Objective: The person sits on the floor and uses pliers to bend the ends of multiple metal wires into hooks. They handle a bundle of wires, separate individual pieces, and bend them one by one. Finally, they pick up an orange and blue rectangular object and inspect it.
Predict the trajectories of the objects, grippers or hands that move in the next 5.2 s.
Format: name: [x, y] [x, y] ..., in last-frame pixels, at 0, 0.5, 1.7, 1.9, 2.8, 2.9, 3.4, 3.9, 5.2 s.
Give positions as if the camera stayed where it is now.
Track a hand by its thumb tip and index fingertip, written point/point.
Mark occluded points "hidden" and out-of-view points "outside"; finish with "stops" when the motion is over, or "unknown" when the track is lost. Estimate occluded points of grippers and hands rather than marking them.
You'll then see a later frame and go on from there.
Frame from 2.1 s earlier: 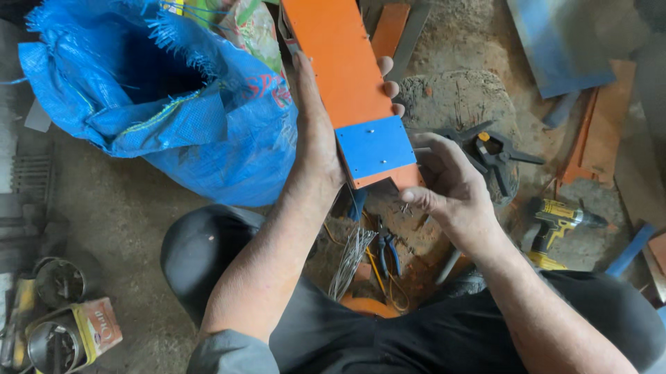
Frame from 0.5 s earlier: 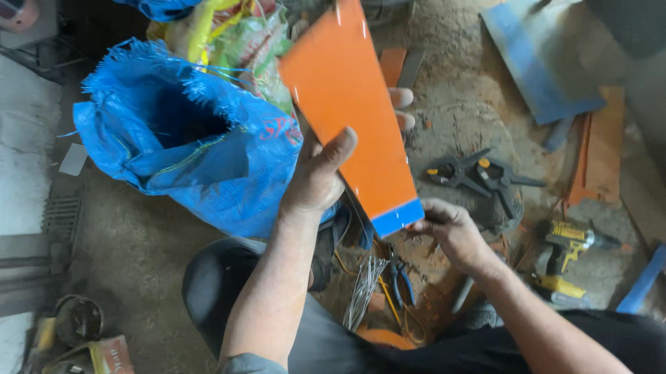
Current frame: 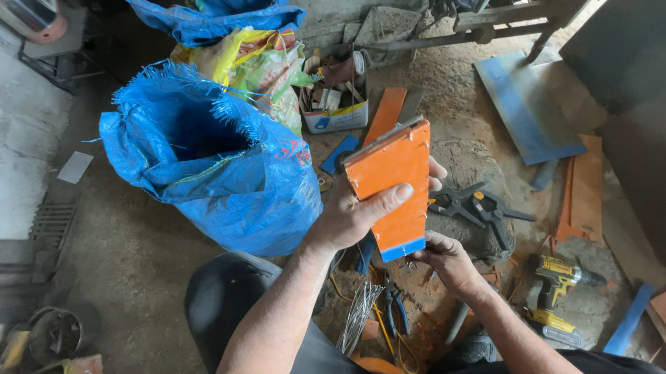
orange and blue flat sheath: [395, 192] [397, 196] [386, 169] [378, 167] [406, 208] [406, 210] [403, 210] [406, 211] [423, 176]
left hand: [406, 189]/[422, 147] [410, 193]/[422, 147] [338, 121]/[343, 96] [374, 144]/[369, 105] [413, 203]/[397, 172] [414, 207]/[398, 171] [412, 208]/[397, 152] [418, 209]/[427, 187] [343, 148]/[344, 136]
right hand: [416, 254]/[408, 242] [416, 253]/[407, 240] [458, 242]/[440, 227] [449, 234]/[431, 232] [438, 244]/[420, 238] [438, 243]/[420, 237] [439, 242]/[421, 235] [441, 241]/[424, 236] [529, 214]/[490, 205]

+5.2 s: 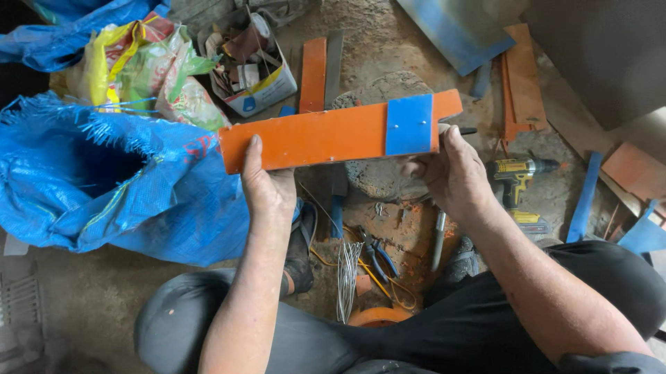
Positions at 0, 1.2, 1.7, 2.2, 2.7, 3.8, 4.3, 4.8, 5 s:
orange and blue flat sheath: [341, 135] [354, 135] [387, 142] [370, 171] [366, 180] [276, 158] [286, 161] [300, 164] [299, 163]
black spring clamp with orange tips: [400, 138] [400, 138] [400, 138] [400, 138] [400, 138] [400, 138] [400, 138] [394, 128] [377, 110]
left hand: [254, 140]/[254, 126] [262, 135]/[265, 115] [375, 209]/[374, 210] [398, 202]/[357, 127] [387, 201]/[358, 140] [304, 161]/[234, 134] [319, 166]/[251, 129] [332, 176]/[273, 134] [332, 173]/[272, 133]
right hand: [451, 132]/[417, 136] [422, 155]/[419, 135] [432, 149]/[430, 131] [406, 173]/[398, 149] [400, 177]/[393, 155] [406, 259]/[409, 256] [411, 165]/[406, 149] [393, 139]/[382, 116] [384, 133]/[385, 109]

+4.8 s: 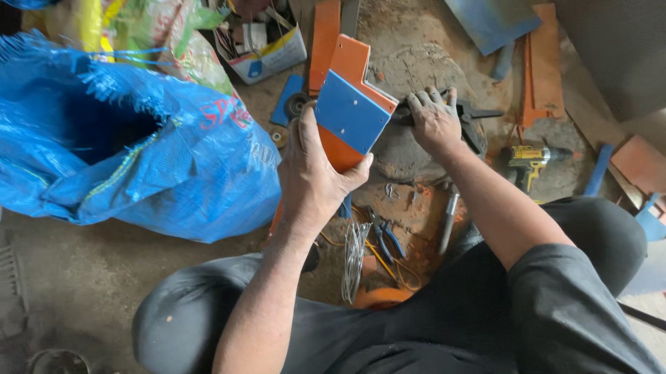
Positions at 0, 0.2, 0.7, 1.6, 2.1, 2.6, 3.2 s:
orange and blue flat sheath: [338, 140] [336, 139] [362, 129] [383, 125] [371, 124] [358, 128] [357, 135]
black spring clamp with orange tips: [418, 108] [406, 88] [532, 107] [569, 145] [528, 147] [448, 171] [425, 178]
left hand: [369, 158]/[313, 102] [369, 154]/[310, 101] [397, 149]/[345, 83] [415, 141]/[365, 76] [396, 133]/[349, 77] [382, 141]/[329, 88] [382, 146]/[336, 91]
right hand: [417, 121]/[409, 93] [412, 114]/[415, 87] [524, 121]/[486, 97] [532, 148]/[510, 143] [517, 154]/[478, 143] [464, 167]/[428, 164] [419, 218]/[408, 187]

